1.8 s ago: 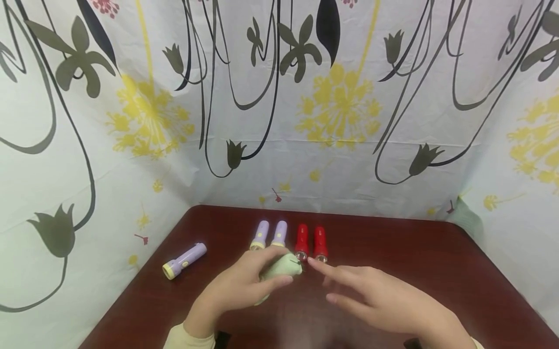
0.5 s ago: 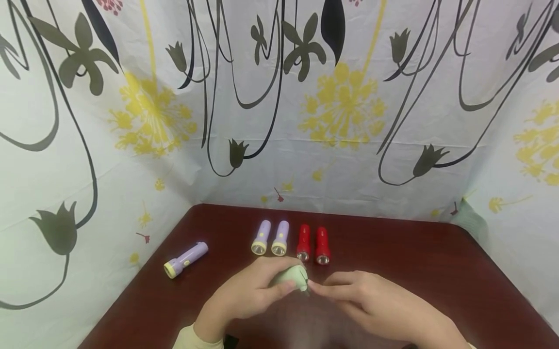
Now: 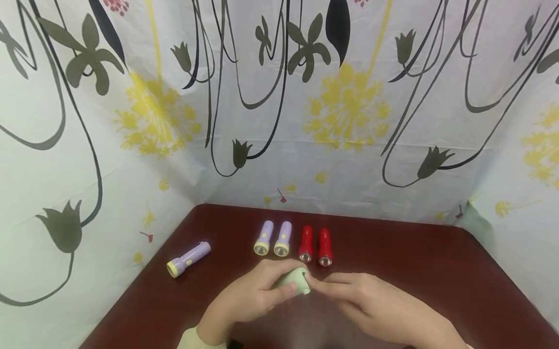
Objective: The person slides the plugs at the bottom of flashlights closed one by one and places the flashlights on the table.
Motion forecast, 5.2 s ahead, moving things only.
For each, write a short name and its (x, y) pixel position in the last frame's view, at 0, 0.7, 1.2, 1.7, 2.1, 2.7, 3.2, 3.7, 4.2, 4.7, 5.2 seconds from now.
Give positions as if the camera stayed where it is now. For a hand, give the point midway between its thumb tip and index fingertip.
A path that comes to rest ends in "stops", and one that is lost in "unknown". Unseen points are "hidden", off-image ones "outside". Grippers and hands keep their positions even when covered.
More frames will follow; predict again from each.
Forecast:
light green flashlight: (286, 288) (290, 290) (298, 287) (301, 311) (301, 313) (296, 314) (296, 313) (322, 303) (348, 271) (344, 250) (344, 249)
left hand: (310, 285) (312, 285) (320, 280) (317, 313) (317, 319) (292, 318) (280, 319) (315, 311) (351, 287) (349, 259) (349, 257)
right hand: (322, 292) (322, 294) (331, 291) (333, 297) (331, 301) (334, 299) (337, 299) (337, 300) (342, 304) (340, 311) (341, 313)

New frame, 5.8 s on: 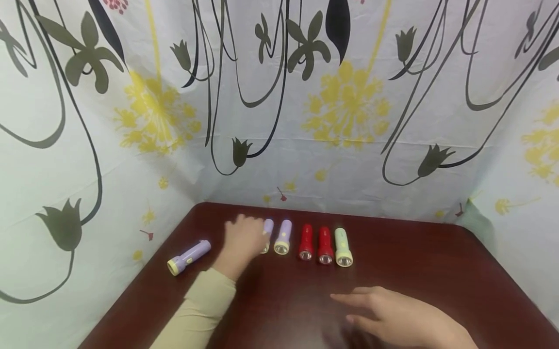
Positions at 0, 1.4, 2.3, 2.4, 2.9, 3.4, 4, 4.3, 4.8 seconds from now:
lavender flashlight with yellow rim: (189, 257) (190, 256) (190, 257) (191, 256) (233, 234) (276, 251) (297, 275) (298, 277) (304, 277)
left hand: (269, 233) (212, 250) (204, 255) (205, 254) (242, 225) (286, 248) (313, 269) (313, 270) (318, 273)
right hand: (341, 313) (344, 319) (347, 321) (347, 320) (344, 309) (340, 290) (338, 287) (336, 290) (340, 293)

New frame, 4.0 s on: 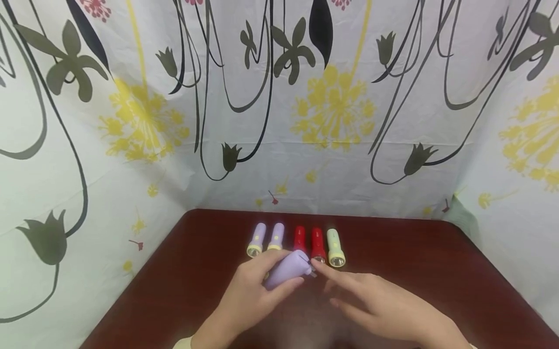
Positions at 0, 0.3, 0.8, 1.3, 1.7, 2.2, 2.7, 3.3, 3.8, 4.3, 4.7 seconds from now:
lavender flashlight with yellow rim: (283, 273) (283, 276) (290, 277) (294, 282) (293, 283) (294, 285) (302, 292) (310, 298) (315, 310) (320, 320) (320, 314)
left hand: (303, 269) (303, 270) (308, 273) (312, 278) (312, 278) (314, 280) (323, 289) (331, 293) (340, 292) (341, 309) (339, 298)
right hand: (328, 286) (327, 289) (330, 291) (332, 294) (333, 294) (334, 294) (334, 293) (340, 293) (349, 304) (353, 304) (352, 307)

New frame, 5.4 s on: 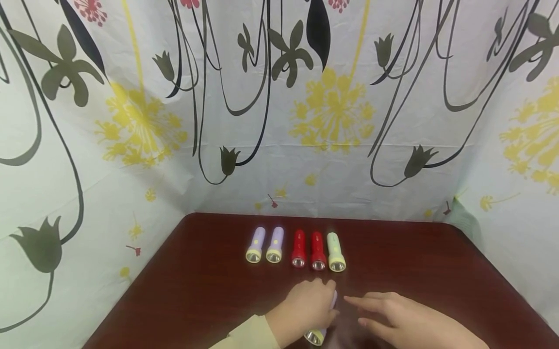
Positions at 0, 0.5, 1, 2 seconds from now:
lavender flashlight with yellow rim: (323, 318) (326, 314) (349, 301) (366, 261)
left hand: (338, 305) (338, 311) (353, 319) (373, 278)
right hand: (354, 316) (352, 316) (358, 343) outside

